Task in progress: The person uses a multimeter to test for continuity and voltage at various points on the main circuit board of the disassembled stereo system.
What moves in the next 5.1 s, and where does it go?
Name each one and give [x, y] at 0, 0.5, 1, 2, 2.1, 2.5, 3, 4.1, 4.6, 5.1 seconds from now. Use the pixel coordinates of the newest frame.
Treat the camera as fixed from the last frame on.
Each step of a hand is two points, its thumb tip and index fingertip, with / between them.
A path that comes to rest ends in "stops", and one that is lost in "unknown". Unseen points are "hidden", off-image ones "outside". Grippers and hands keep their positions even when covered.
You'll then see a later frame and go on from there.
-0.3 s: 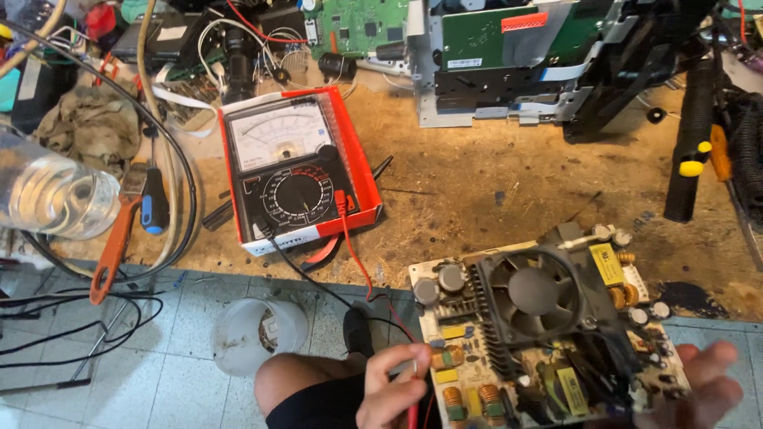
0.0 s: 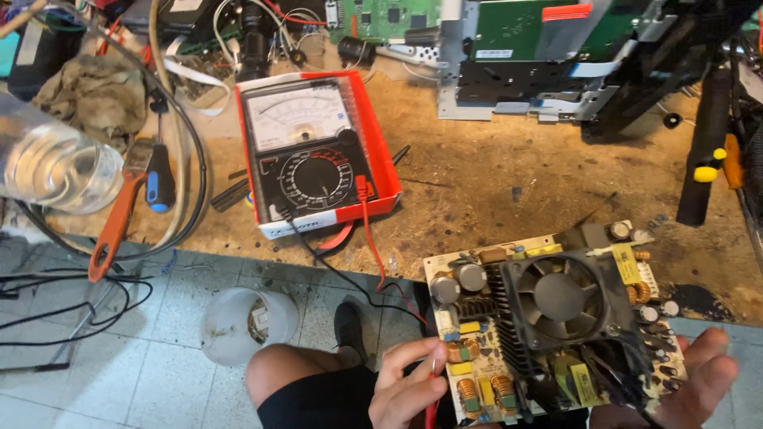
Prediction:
power supply circuit board with fan: [553, 328] [568, 319] [568, 323] [543, 306] [543, 304] [542, 303] [540, 300] [516, 297] [521, 295] [527, 286]
red multimeter probe: [432, 405] [439, 406] [436, 413] [421, 398] [421, 399] [424, 398] [420, 392] [392, 333] [385, 353] [400, 376]
black multimeter probe: hidden [649, 408] [639, 415] [621, 405] [621, 402] [620, 398] [619, 388] [575, 379] [589, 381] [603, 370]
left hand: [452, 415]/[444, 373] [491, 410]/[452, 371] [490, 406]/[448, 375] [467, 384]/[430, 359] [468, 383]/[430, 358] [470, 382]/[433, 357] [479, 401]/[424, 351] [407, 306]/[393, 277] [399, 326]/[389, 299] [433, 368]/[408, 323]
right hand: [663, 412]/[716, 361] [660, 404]/[670, 368] [709, 393]/[690, 343] [621, 378]/[674, 332] [618, 378]/[674, 332] [623, 381]/[667, 329] [634, 374]/[665, 326] [580, 382]/[571, 357] [605, 379]/[645, 327] [605, 365]/[639, 316]

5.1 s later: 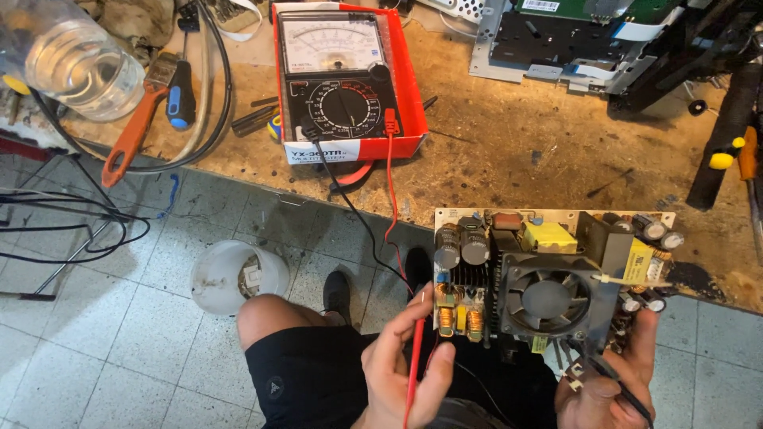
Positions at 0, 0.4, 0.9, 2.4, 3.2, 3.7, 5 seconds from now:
power supply circuit board with fan: [548, 280] [544, 275] [537, 279] [609, 205] [662, 276] stops
red multimeter probe: [415, 352] [405, 359] [395, 373] [377, 263] [450, 336] [456, 339] [405, 339]
black multimeter probe: [606, 372] [611, 372] [623, 390] outside [629, 327] [644, 323] [601, 333]
left hand: [450, 348]/[428, 301] [446, 351]/[427, 318] [444, 357]/[422, 328] [435, 197]/[439, 206] [506, 306]/[491, 306] [511, 308]/[493, 315] [468, 309]/[433, 318]
right hand: [610, 367]/[648, 325] [613, 370]/[637, 320] [617, 388]/[602, 356] outside [643, 348]/[638, 340] [645, 352]/[652, 338] [630, 352]/[622, 355]

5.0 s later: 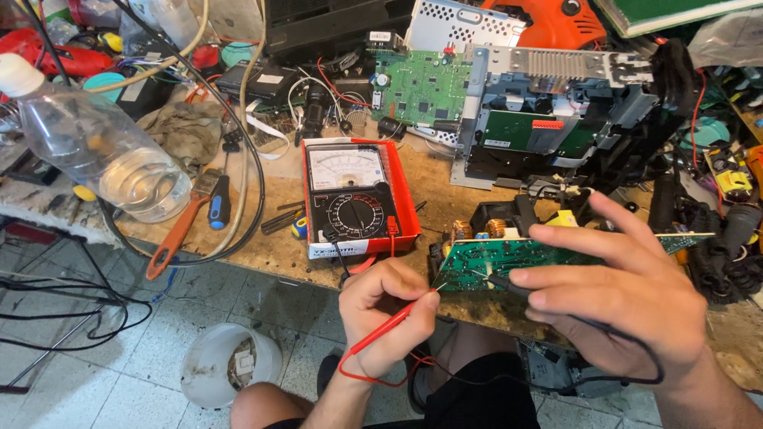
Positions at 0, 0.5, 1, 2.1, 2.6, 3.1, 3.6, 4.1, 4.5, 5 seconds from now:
power supply circuit board with fan: [542, 250] [545, 253] [540, 254] [540, 257] [557, 270] [570, 280] [540, 256] [546, 266] stops
red multimeter probe: [391, 322] [395, 316] [393, 315] [399, 319] [389, 318] [392, 314] [391, 317] [403, 324] [405, 323] [411, 329]
black multimeter probe: [519, 292] [507, 300] [491, 296] [492, 307] [523, 332] [549, 353] [525, 317] [529, 320] [531, 317] [536, 319]
left hand: [437, 296]/[412, 305] [437, 290]/[416, 302] [438, 287]/[416, 302] [445, 289]/[422, 301] [433, 289]/[409, 296] [432, 292]/[408, 297] [442, 290]/[422, 294] [459, 303]/[440, 307] [462, 303]/[439, 308] [468, 304]/[441, 311]
right hand: [537, 302]/[533, 305] [516, 309]/[498, 308] [513, 307]/[486, 304] [510, 327]/[492, 322] unknown

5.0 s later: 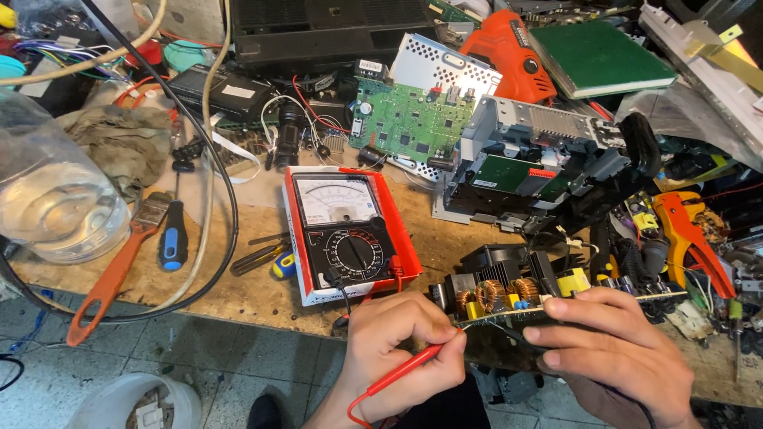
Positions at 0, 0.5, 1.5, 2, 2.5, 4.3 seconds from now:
power supply circuit board with fan: [534, 293] [534, 296] [540, 291] [538, 291] [540, 297] [519, 306]
red multimeter probe: [409, 366] [414, 364] [415, 353] [414, 356] [412, 365] [428, 336]
black multimeter probe: [523, 344] [525, 342] [533, 331] [537, 331] [545, 337] hidden
left hand: [465, 335]/[441, 344] [469, 332]/[446, 341] [468, 330]/[450, 335] [469, 331]/[450, 336] [464, 334]/[441, 338] [452, 334]/[446, 316]
right hand: [553, 357]/[545, 363] [553, 351]/[547, 360] [557, 351]/[557, 351] [559, 350]/[553, 344] [582, 351]/[570, 349] outside/[513, 407]

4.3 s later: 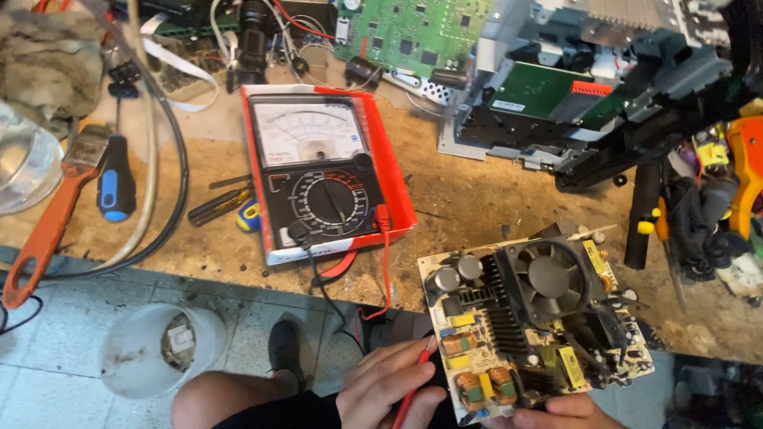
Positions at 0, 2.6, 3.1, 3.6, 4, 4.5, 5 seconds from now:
power supply circuit board with fan: [534, 322] [549, 269] [567, 274] [554, 277] [576, 264] [556, 206] [560, 184]
red multimeter probe: [411, 387] [451, 321] [475, 296] [482, 330] [473, 340] [428, 304] [446, 287]
left hand: [442, 388]/[437, 359] [496, 345]/[463, 288] [472, 326]/[481, 292] [504, 350]/[495, 315] [529, 347]/[489, 301] [449, 279]/[435, 263] [468, 262]/[458, 266]
right hand: outside/[515, 416] [590, 357]/[615, 372] [663, 361]/[696, 335] [669, 355]/[657, 336] [652, 314]/[669, 292] [645, 202]/[647, 185] [729, 292]/[688, 191]

